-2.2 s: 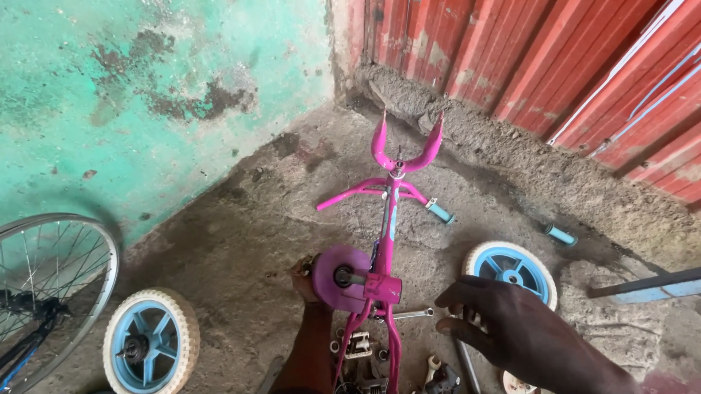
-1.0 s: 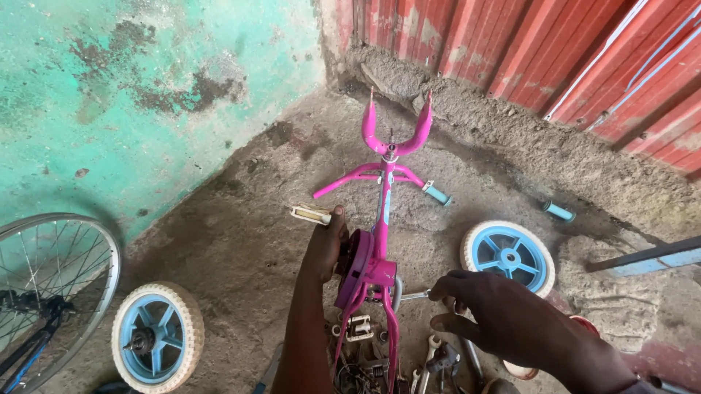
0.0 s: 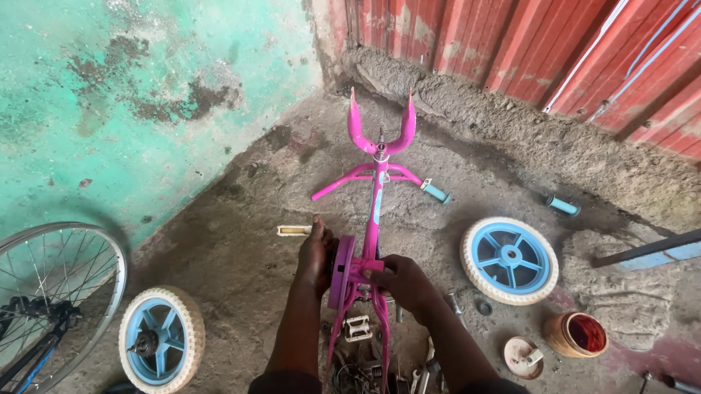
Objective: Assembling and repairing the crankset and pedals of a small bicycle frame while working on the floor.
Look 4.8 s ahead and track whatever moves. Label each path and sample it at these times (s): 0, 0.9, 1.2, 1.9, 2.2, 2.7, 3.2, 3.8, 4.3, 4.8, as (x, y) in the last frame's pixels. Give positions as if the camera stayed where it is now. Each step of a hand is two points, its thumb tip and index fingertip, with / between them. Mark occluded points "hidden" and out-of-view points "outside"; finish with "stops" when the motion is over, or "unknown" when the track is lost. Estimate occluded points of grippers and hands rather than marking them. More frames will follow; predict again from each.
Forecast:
crankset with purple chain guard and pedal: (341, 271) (344, 270) (345, 272) (344, 274) (342, 275) (347, 274) (324, 277) (328, 277) (334, 278) (335, 276)
left hand: (313, 213)/(325, 244) (327, 218)/(339, 244) (325, 222)/(335, 245) (329, 257)/(344, 264) (319, 282)/(335, 281) (325, 272)/(334, 263) (314, 316)/(311, 275) (311, 308)/(315, 277) (340, 301)/(329, 274) (341, 300)/(331, 277)
right hand: (370, 274)/(376, 266) (370, 275)/(370, 267) (370, 274)/(371, 266) (369, 275)/(370, 267) (373, 278)/(370, 273) stops

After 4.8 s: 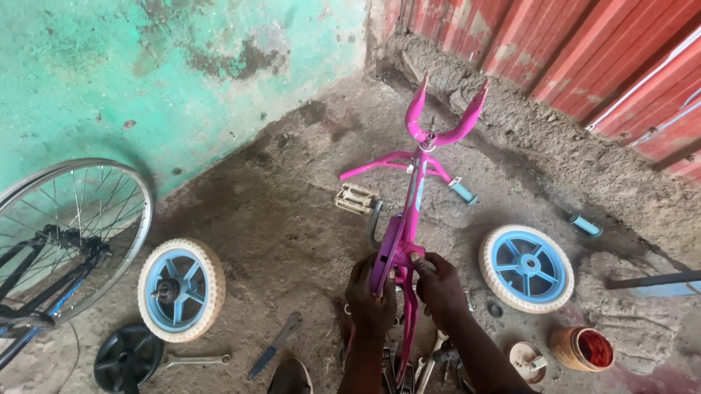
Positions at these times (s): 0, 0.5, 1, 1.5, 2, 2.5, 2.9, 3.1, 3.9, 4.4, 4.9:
small black bearing ring: (494, 310) (494, 310) (494, 310) (494, 310) (494, 310) (494, 310) (494, 310) (494, 310) (467, 299) (443, 289) (448, 298)
left hand: (389, 278)/(382, 254) (397, 267)/(368, 236) (389, 275)/(390, 243) (394, 272)/(389, 243) (393, 272)/(388, 242) (397, 273)/(386, 239) (398, 269)/(390, 247) (399, 269)/(393, 245) (396, 270)/(393, 264) stops
right hand: (417, 259)/(410, 260) (414, 260)/(408, 260) (418, 257)/(412, 260) (419, 256)/(411, 257) (419, 260)/(415, 260) (416, 259)/(413, 259) (474, 280)/(459, 280) (485, 336)/(477, 345) (491, 308)/(490, 304) (449, 298)/(446, 281) (444, 310)/(444, 296)

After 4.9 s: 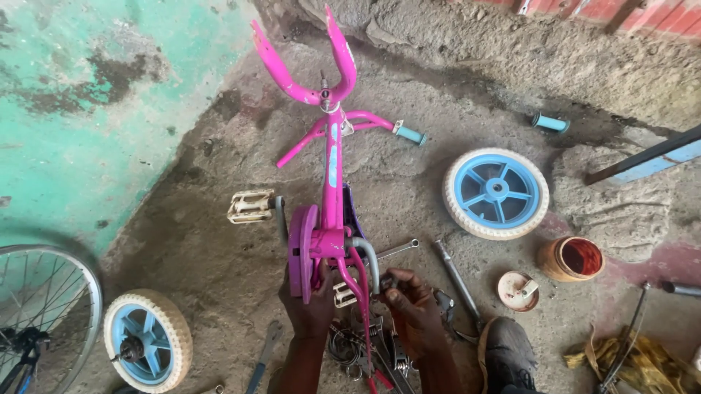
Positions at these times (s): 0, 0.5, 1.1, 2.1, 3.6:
small black bearing ring: (388, 282) (379, 284) (374, 268) (346, 240) (347, 241)
right hand: (388, 296)/(386, 279) (376, 301)/(381, 280) (367, 287)/(379, 268) (346, 257)/(349, 237) (350, 253)/(357, 240)

